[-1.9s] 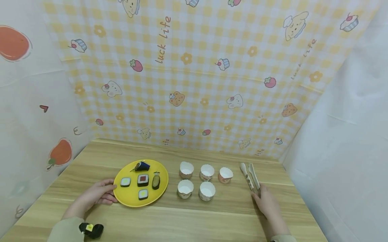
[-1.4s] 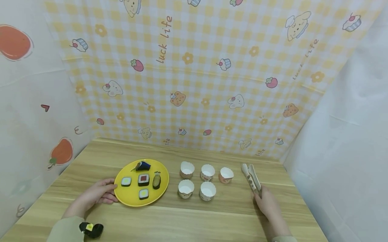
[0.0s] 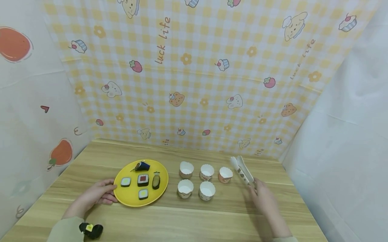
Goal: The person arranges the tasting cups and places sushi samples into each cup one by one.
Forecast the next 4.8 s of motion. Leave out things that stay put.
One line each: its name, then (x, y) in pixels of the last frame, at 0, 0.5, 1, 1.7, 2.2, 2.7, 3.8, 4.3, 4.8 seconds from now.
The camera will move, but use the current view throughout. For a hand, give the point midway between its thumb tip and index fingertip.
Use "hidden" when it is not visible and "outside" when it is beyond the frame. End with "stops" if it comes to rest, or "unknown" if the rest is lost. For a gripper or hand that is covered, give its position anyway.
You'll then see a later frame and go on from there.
white serving tongs: (244, 173) (234, 170) (220, 171) (204, 175) (194, 180) (184, 186) (170, 191) (167, 190) (166, 190)
right hand: (251, 183) (241, 182) (229, 184) (215, 186) (204, 191) (195, 195) (179, 202) (177, 201) (175, 202)

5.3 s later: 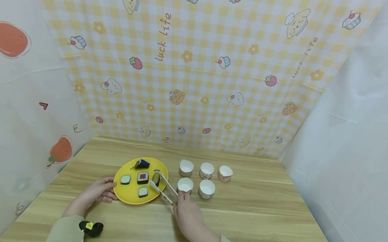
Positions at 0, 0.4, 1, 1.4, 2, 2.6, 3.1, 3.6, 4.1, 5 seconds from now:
white serving tongs: (165, 189) (164, 189) (163, 189) (164, 189) (164, 188) (163, 188) (166, 187) (172, 184) (180, 180) (196, 175)
oblong tan-topped sushi piece: (156, 178) (156, 178) (156, 178) (156, 177) (155, 177) (154, 176) (156, 175) (162, 171) (170, 167) (185, 160)
right hand: (174, 203) (171, 204) (169, 205) (170, 205) (170, 205) (172, 205) (175, 205) (181, 202) (189, 196) (202, 191)

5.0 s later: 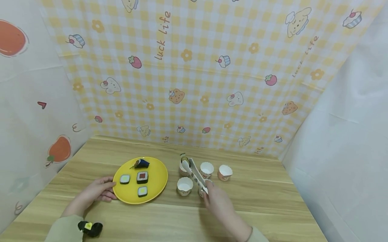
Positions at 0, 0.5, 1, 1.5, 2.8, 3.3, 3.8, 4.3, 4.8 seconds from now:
white serving tongs: (196, 175) (198, 174) (196, 174) (196, 175) (195, 175) (195, 175) (194, 174) (192, 175) (186, 177)
right hand: (202, 191) (204, 191) (202, 190) (201, 189) (200, 189) (200, 187) (200, 187) (199, 186) (193, 189)

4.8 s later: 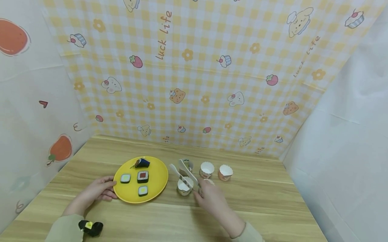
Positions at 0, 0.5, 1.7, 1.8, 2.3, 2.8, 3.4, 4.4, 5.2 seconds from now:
white serving tongs: (186, 177) (180, 180) (166, 192) (165, 192) (162, 195) (159, 196) stops
right hand: (193, 188) (188, 190) (175, 203) (174, 203) (172, 204) (170, 205) stops

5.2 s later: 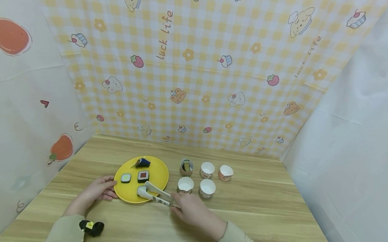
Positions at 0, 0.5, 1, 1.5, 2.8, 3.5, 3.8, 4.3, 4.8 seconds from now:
white serving tongs: (158, 194) (158, 193) (159, 191) (162, 188) (176, 180) (191, 177) (195, 176) (202, 176) (210, 175)
square sushi roll with pale yellow center: (142, 191) (142, 189) (143, 186) (146, 183) (161, 174) (175, 168) (180, 168) (188, 166) (197, 164)
right hand: (168, 204) (170, 203) (171, 201) (174, 199) (188, 193) (200, 190) (205, 190) (212, 191) (220, 189)

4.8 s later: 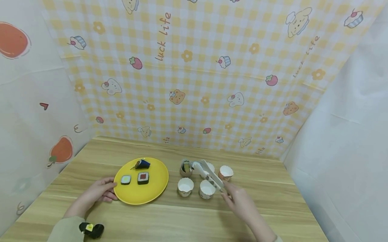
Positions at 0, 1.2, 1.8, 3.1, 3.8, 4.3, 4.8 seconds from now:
white serving tongs: (210, 176) (221, 178) (221, 178) (221, 178) (219, 178) (216, 177) (211, 176)
square sushi roll with pale yellow center: (196, 165) (208, 168) (208, 168) (206, 173) (206, 173) hidden hidden
right hand: (220, 190) (230, 191) (229, 191) (229, 190) (227, 189) (224, 189) (221, 187)

